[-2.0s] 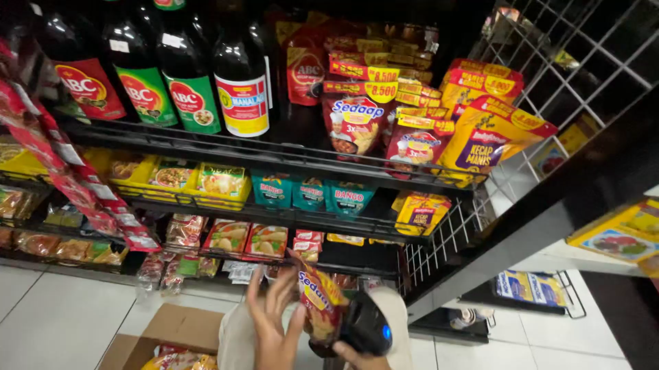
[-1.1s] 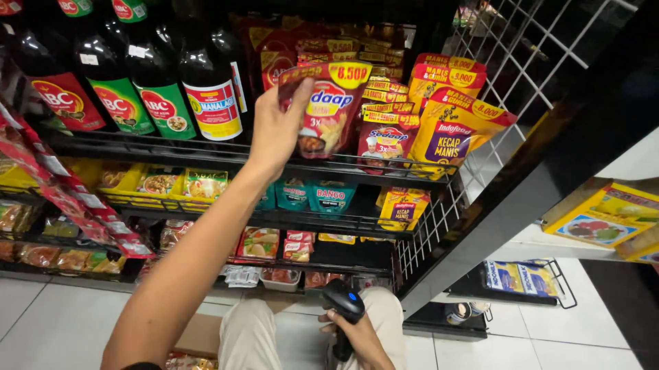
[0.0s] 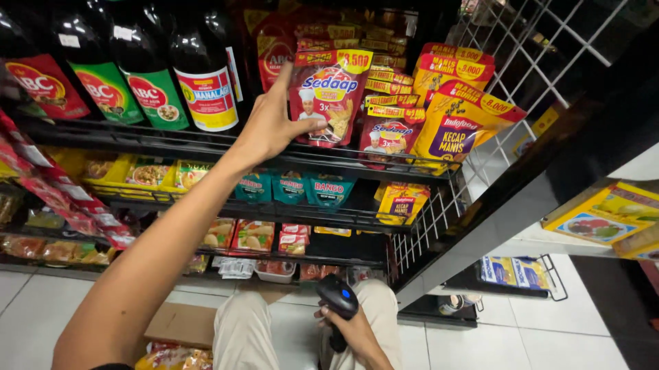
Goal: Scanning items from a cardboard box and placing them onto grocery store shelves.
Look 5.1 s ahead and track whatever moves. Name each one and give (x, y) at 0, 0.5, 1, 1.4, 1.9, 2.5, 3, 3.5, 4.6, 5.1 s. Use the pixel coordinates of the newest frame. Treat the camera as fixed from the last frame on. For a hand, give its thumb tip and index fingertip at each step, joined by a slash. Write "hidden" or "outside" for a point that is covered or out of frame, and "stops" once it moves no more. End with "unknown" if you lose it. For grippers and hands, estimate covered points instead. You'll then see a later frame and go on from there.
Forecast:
black barcode scanner: (337, 298) (335, 292) (333, 297) (326, 301) (325, 292) (322, 294) (320, 295) (316, 298) (313, 306) (295, 317)
dark red Sedaap soy sauce pouch: (327, 98) (331, 101) (327, 113) (325, 121) (325, 109) (304, 114) (324, 113) stops
left hand: (324, 128)/(289, 63) (318, 120)/(297, 75) (310, 142)/(298, 96) (318, 101)/(310, 87) (305, 70)/(303, 70) (289, 150)/(256, 108) (318, 159)/(286, 117) (289, 133)/(287, 126) (234, 174)/(233, 160) outside
right hand: (324, 310)/(324, 301) (323, 306)/(324, 289) (320, 312)/(320, 303) (315, 317)/(316, 308) (314, 309)/(315, 297) (313, 311)/(315, 299) (311, 313)/(312, 305) (308, 317)/(311, 307) (307, 325)/(309, 313) (293, 337)/(298, 330)

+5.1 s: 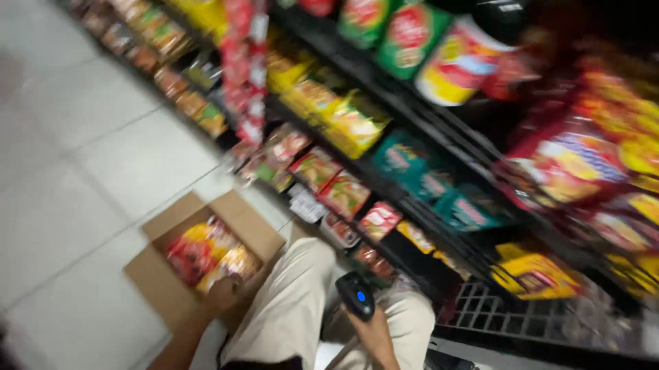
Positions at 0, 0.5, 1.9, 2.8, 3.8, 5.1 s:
black barcode scanner: (355, 295) (322, 298) (334, 291) (371, 257) (340, 322) (412, 326)
red ABC soy sauce pouch: (192, 265) (192, 265) (234, 239) (336, 248) (288, 245) (366, 332)
left hand: (243, 285)/(242, 283) (224, 300)/(217, 291) (231, 253)/(232, 242) (293, 272)/(309, 258) (286, 258)/(293, 249) (361, 318)/(377, 308)
right hand: (346, 311)/(350, 307) (313, 314)/(322, 312) (326, 308)/(335, 313) (340, 260)/(351, 238) (364, 341)/(361, 309) (397, 338)/(406, 316)

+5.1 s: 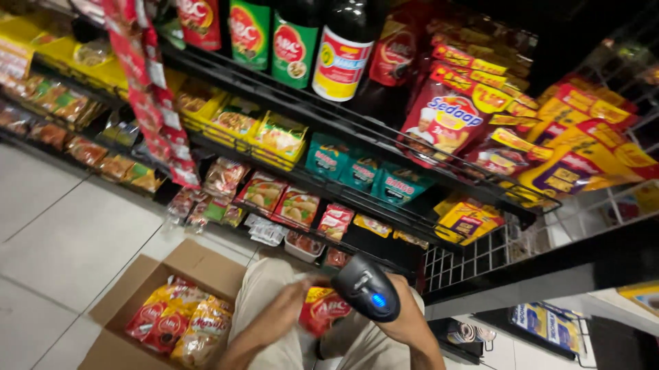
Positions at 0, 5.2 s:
black barcode scanner: (366, 289) (381, 273)
left hand: (318, 299)/(333, 288) (189, 322)/(183, 322)
right hand: (357, 305)/(358, 282) (382, 282)/(388, 275)

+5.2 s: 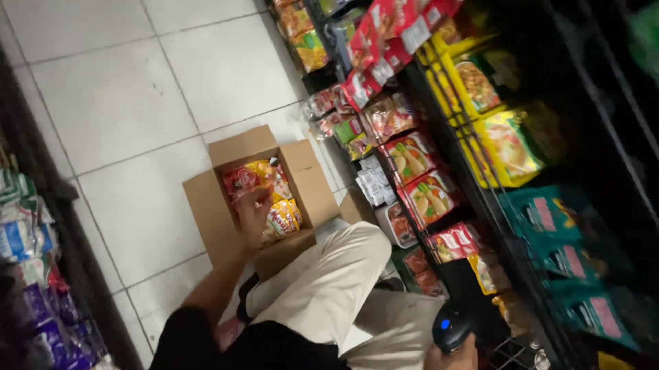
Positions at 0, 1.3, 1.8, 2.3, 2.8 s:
black barcode scanner: (453, 325) outside outside outside outside
red ABC soy sauce pouch: (252, 193) (489, 335) (480, 333) outside hidden
left hand: (270, 199)/(265, 194) (472, 315)/(485, 305) (462, 308)/(473, 300) outside outside
right hand: (447, 332)/(458, 333) outside outside outside outside

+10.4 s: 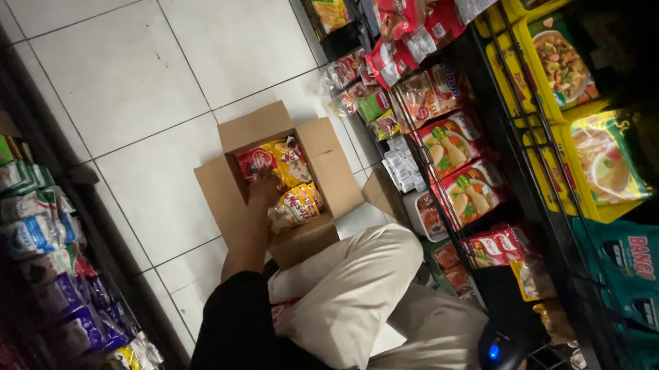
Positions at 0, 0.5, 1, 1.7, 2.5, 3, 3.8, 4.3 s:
red ABC soy sauce pouch: (264, 173) (261, 173) (296, 201) outside outside outside outside outside
left hand: (284, 191)/(279, 181) (279, 189)/(274, 185) (304, 202)/(311, 196) outside outside outside outside outside

